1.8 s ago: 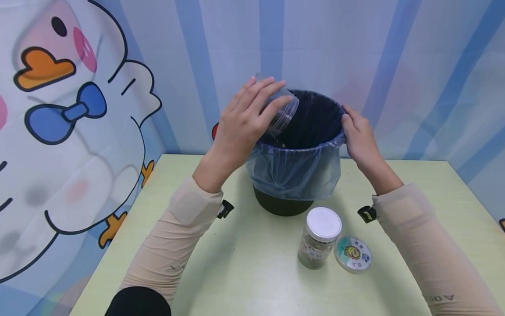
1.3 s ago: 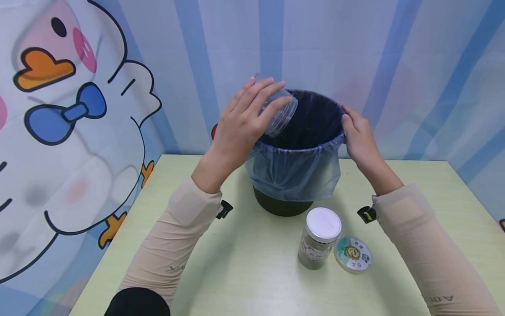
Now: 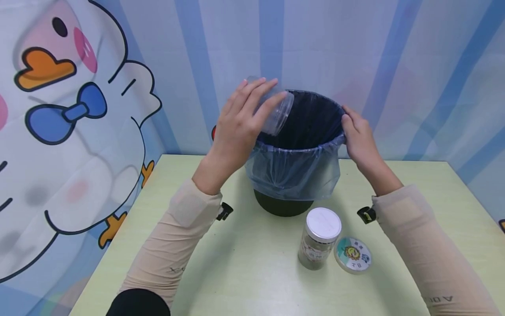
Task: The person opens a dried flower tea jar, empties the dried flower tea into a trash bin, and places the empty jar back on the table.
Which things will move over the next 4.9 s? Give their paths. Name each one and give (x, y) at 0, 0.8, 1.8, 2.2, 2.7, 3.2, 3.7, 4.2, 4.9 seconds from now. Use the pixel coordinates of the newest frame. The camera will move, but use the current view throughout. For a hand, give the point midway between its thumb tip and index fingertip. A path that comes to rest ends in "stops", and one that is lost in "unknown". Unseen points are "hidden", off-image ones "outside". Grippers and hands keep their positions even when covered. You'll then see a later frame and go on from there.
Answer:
short clear plastic jar: (269, 107) (261, 102) (257, 100) (252, 100) (247, 102) (239, 106) (230, 111) (219, 119) (214, 142)
left hand: (269, 102) (265, 106) (259, 103) (253, 103) (248, 105) (241, 107) (232, 112) (221, 119) (216, 141)

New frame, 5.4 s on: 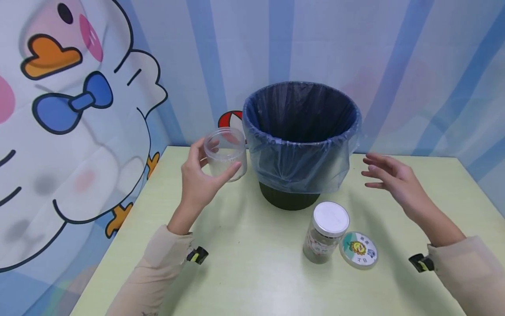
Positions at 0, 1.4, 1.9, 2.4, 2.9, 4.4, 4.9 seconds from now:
short clear plastic jar: (226, 154) (249, 206) (250, 214) (252, 215) (253, 218) stops
left hand: (227, 152) (248, 200) (250, 207) (252, 209) (253, 212) (251, 212) (244, 210)
right hand: (359, 161) (355, 192) (353, 200) unknown

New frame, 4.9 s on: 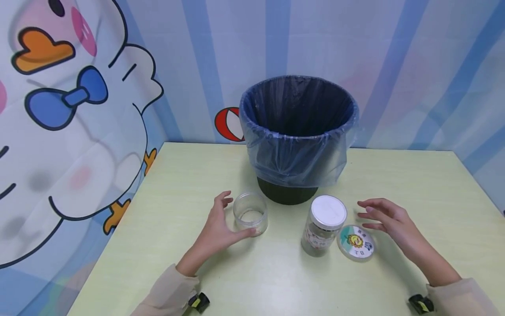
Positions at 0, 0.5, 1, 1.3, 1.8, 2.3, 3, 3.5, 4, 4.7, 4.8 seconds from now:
left hand: (242, 205) (236, 214) (236, 227) (240, 234) (256, 248) (272, 246) (287, 230) (293, 222) (297, 220) (304, 218) (304, 217)

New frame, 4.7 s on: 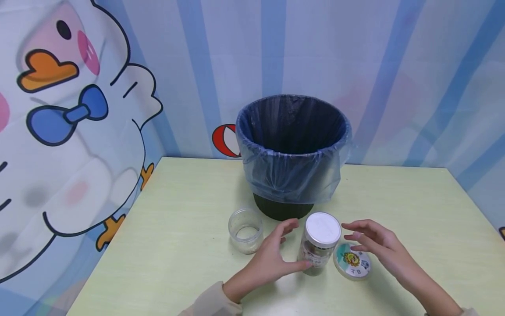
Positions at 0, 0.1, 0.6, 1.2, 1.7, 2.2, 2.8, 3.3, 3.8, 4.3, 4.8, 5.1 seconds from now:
tea jar with floral label: (317, 248) (317, 248) (317, 248) (316, 247) (316, 247) (315, 244) (316, 245) (319, 242) (317, 241) (315, 238) (314, 234) (310, 231)
white-topped screw lid: (323, 228) (323, 228) (323, 228) (323, 228) (323, 228) (322, 229) (326, 232) (335, 229) (339, 228) (338, 225) (338, 223) (335, 221)
left hand: (300, 233) (300, 232) (304, 233) (309, 236) (312, 237) (315, 237) (317, 243) (317, 240) (314, 238) (310, 234) (306, 232) (303, 228)
right hand: (342, 223) (341, 222) (337, 221) (326, 219) (316, 222) (310, 223) (310, 226) (317, 227) (320, 228) (319, 225) (319, 222) (317, 222)

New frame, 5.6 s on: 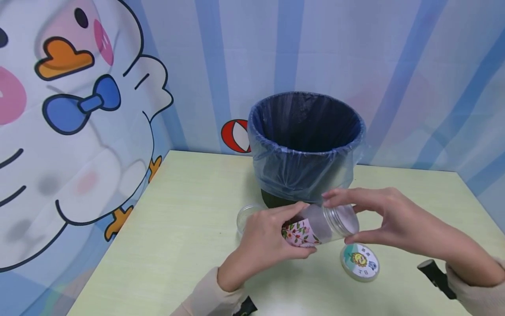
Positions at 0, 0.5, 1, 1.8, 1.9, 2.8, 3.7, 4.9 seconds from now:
tea jar with floral label: (317, 226) (316, 235) (317, 232) (312, 227) (311, 227) (308, 222) (307, 221) (303, 220)
white-topped screw lid: (342, 219) (343, 227) (344, 224) (340, 217) (339, 218) (335, 213) (334, 214) (331, 215)
left hand: (307, 222) (307, 230) (308, 229) (304, 226) (303, 224) (299, 219) (298, 218) (295, 217)
right hand: (328, 220) (331, 229) (331, 230) (323, 211) (323, 213) (320, 208) (321, 207) (321, 220)

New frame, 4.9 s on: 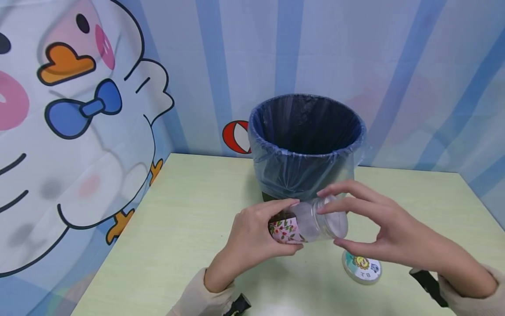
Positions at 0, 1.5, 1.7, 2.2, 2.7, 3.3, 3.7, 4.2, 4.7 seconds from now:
right hand: (322, 222) (319, 216) (320, 222) (321, 211) (320, 217) (323, 221) (320, 209) (322, 217) (327, 218)

